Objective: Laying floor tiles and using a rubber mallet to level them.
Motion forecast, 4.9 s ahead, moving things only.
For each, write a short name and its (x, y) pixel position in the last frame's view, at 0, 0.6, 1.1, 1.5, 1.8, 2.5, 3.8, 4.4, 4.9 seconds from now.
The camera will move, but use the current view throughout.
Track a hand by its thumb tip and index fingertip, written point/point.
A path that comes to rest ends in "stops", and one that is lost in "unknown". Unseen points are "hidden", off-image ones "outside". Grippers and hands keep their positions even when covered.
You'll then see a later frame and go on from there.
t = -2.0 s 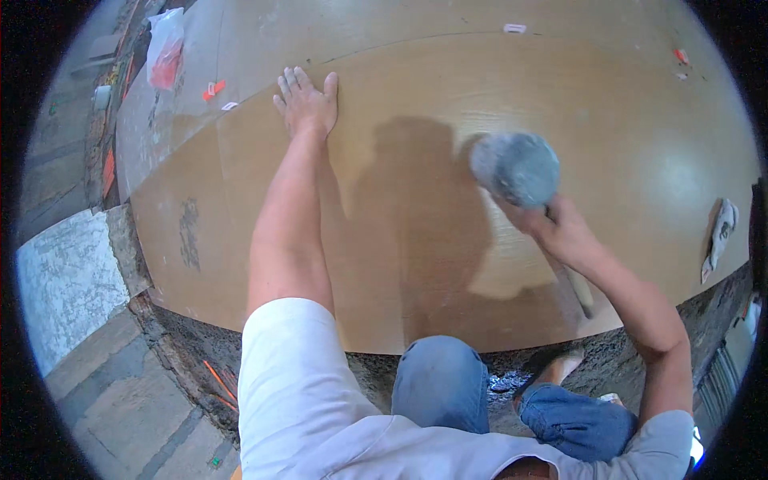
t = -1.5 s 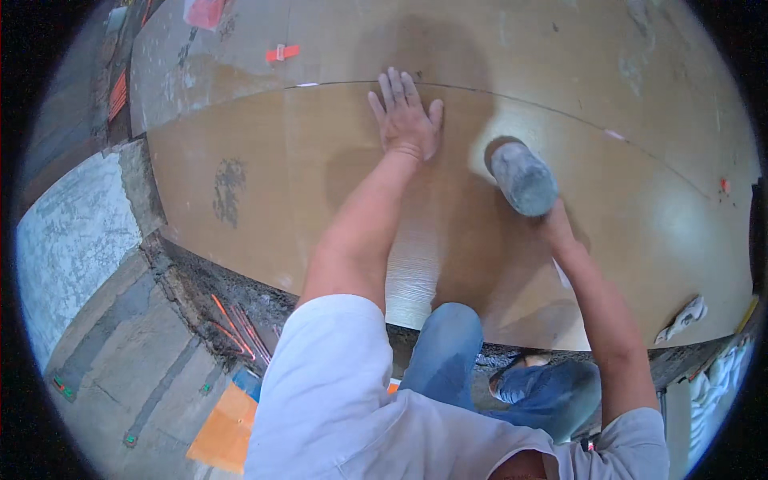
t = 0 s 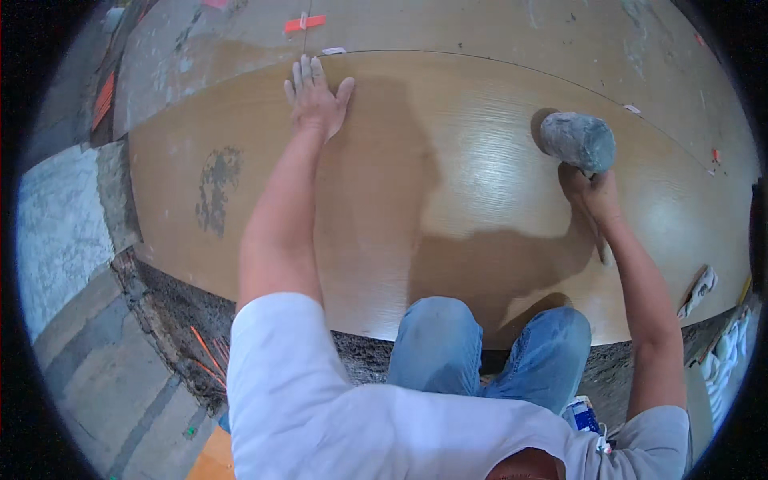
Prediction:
rubber mallet with wooden handle: (580, 144) (424, 138) (395, 107) (488, 160) (484, 158) (464, 163) (482, 172) (482, 171) (473, 172)
left hand: (351, 78)/(311, 55) (362, 70)/(330, 39) unknown
right hand: (573, 169)/(576, 165) (440, 175)/(448, 165) (414, 146)/(428, 139) (492, 191)/(497, 174) (490, 186)/(500, 175) (477, 196)/(483, 178) (494, 198)/(498, 175) (502, 201)/(497, 167) (367, 68)/(344, 63)

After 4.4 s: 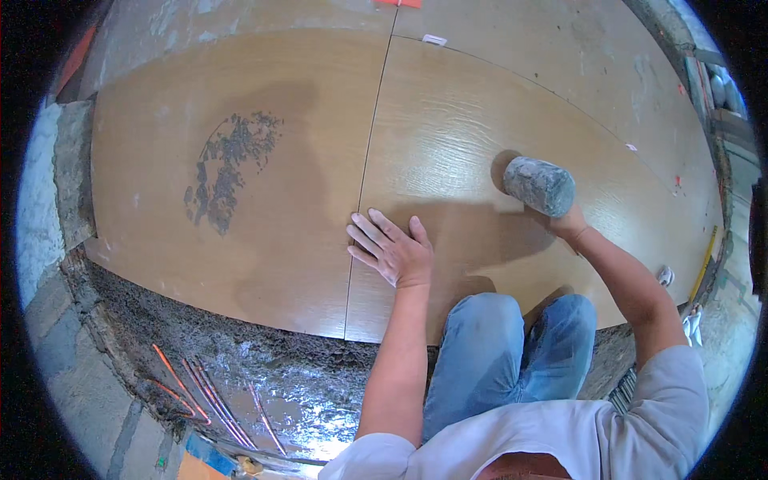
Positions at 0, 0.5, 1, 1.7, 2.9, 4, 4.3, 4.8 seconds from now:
rubber mallet with wooden handle: (540, 188) (536, 188) (536, 188) (536, 188) (536, 188) (462, 148) (458, 158) (508, 208)
right hand: (529, 212)/(527, 183) (447, 70)/(419, 57) (413, 50)/(395, 46) (400, 26)/(395, 34) (569, 215)/(554, 199) (476, 180)/(479, 172) (482, 186)/(482, 176) (518, 231)/(517, 214)

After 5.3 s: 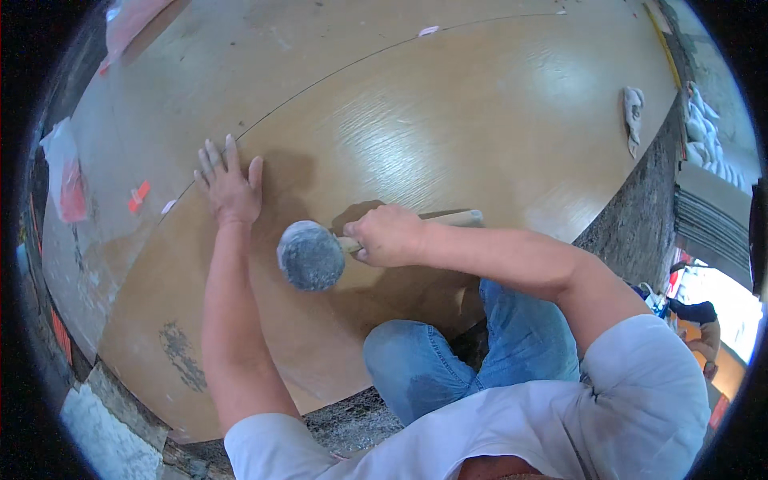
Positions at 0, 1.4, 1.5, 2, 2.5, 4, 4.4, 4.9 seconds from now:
rubber mallet with wooden handle: (313, 254) (300, 232) (245, 261) (260, 242) (282, 237) (241, 254) (237, 265) (264, 249)
left hand: (255, 160)/(225, 137) (190, 213)/(158, 207) (190, 215)/(159, 207) (190, 213)/(159, 205) (241, 193)/(202, 168) (200, 214)/(162, 204) (200, 214)/(162, 205) (190, 219)/(159, 224)
right hand: (362, 254)/(356, 238) (339, 243)/(344, 230) (292, 265)/(301, 249) (297, 245)/(305, 223) (319, 243)/(327, 222) (280, 257)/(294, 239) (275, 263)/(290, 243) (305, 248)/(306, 228)

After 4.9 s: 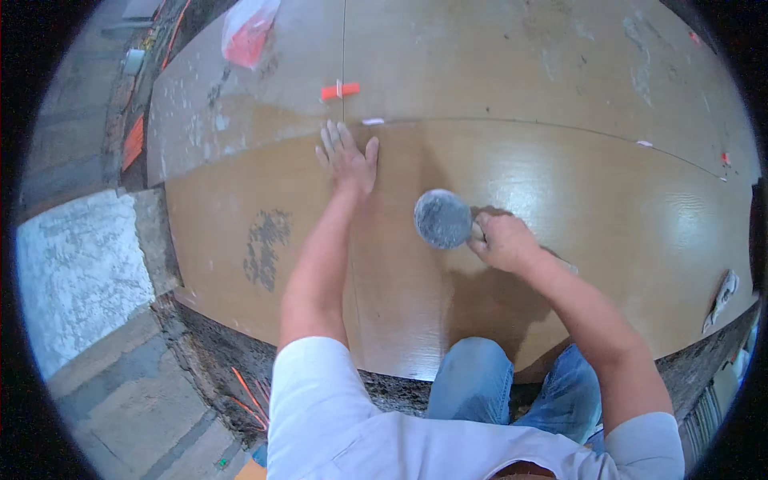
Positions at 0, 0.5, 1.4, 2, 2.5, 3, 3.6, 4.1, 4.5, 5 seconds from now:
rubber mallet with wooden handle: (445, 220) (452, 247) (454, 242) (443, 212) (451, 214) (438, 213) (427, 214) (415, 215) (415, 215) (423, 216)
clear plastic bag of orange wedges: (248, 31) (248, 31) (274, 109) (265, 62) outside (437, 28) (427, 33) (414, 23) (436, 25) (441, 29)
left hand: (374, 143)/(339, 124) (297, 13)/outside (228, 160)/(227, 145) (218, 52)/(204, 58) outside (408, 69)/(407, 53) (420, 40)/(413, 42) (398, 21)/(392, 18) (423, 30)/(417, 20) (423, 36)/(419, 27)
right hand: (471, 241)/(480, 225) (482, 266)/(488, 254) (483, 262)/(489, 248) (472, 233)/(477, 218) (475, 237)/(478, 218) (474, 234)/(479, 225) (468, 246)/(472, 232) (457, 245)/(460, 237) stops

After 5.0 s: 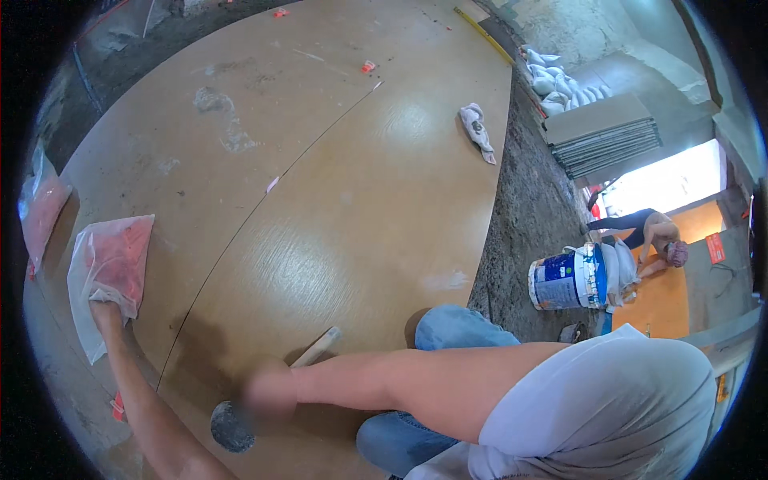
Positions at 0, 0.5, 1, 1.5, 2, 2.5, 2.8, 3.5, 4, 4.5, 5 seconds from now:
rubber mallet with wooden handle: (235, 425) (244, 409) (239, 412) (239, 404) (241, 402) (242, 405) (243, 407) (244, 409) (247, 416) (257, 423) (256, 432)
clear plastic bag of orange wedges: (110, 276) (122, 276) (103, 311) stops
orange tile leveling wedge: hidden hidden (110, 418) (244, 469) (193, 422) (158, 410) (158, 408) hidden hidden hidden hidden
orange tile leveling wedge: hidden hidden (114, 407) (295, 448) stops
left hand: (108, 294)/(101, 287) (118, 311)/(118, 309) (117, 412)/(116, 412) (243, 470)/(243, 466) (180, 416)/(165, 415) (174, 410)/(163, 406) (170, 408)/(161, 404) (147, 393)/(149, 399) (140, 383)/(147, 393) (140, 378)/(141, 386) (157, 379)/(158, 382)
right hand: (271, 409)/(268, 402) (274, 403)/(268, 392) (269, 401)/(264, 389) (265, 393)/(261, 381) (269, 393)/(263, 381) (269, 395)/(264, 382) (269, 395)/(265, 383) (271, 396)/(266, 384) (276, 397)/(265, 386) (283, 400)/(276, 388) (282, 399)/(264, 385)

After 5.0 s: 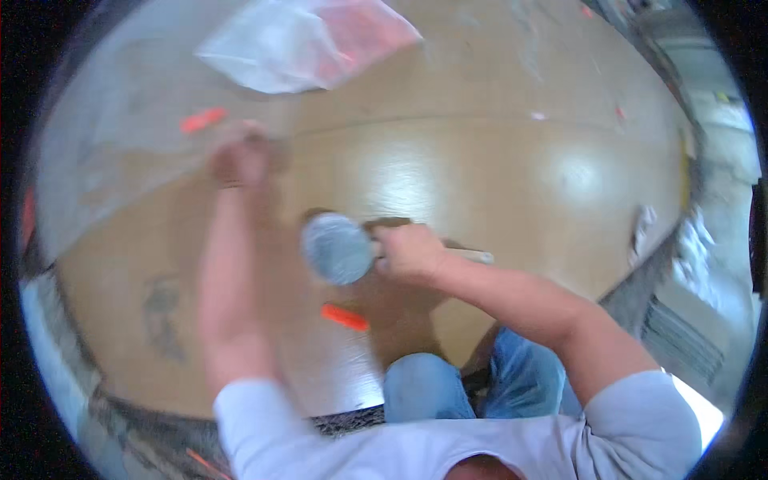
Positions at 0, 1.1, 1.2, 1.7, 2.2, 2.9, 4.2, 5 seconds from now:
rubber mallet with wooden handle: (338, 248) (485, 233) (498, 239) (470, 246) (510, 224) (598, 178) (578, 209) (597, 183)
left hand: (285, 117)/(281, 121) (255, 154)/(228, 124) (247, 155)/(223, 126) (517, 134)/(513, 98) (518, 119)/(509, 83) (536, 134)/(545, 109) (621, 138)/(622, 120) (617, 137)/(617, 114)
right hand: (408, 247)/(401, 220) (499, 255)/(500, 236) (513, 259)/(512, 242) (505, 261)/(504, 248) (545, 245)/(539, 237) (606, 206)/(602, 202) (591, 226)/(588, 227) (629, 161)/(634, 151)

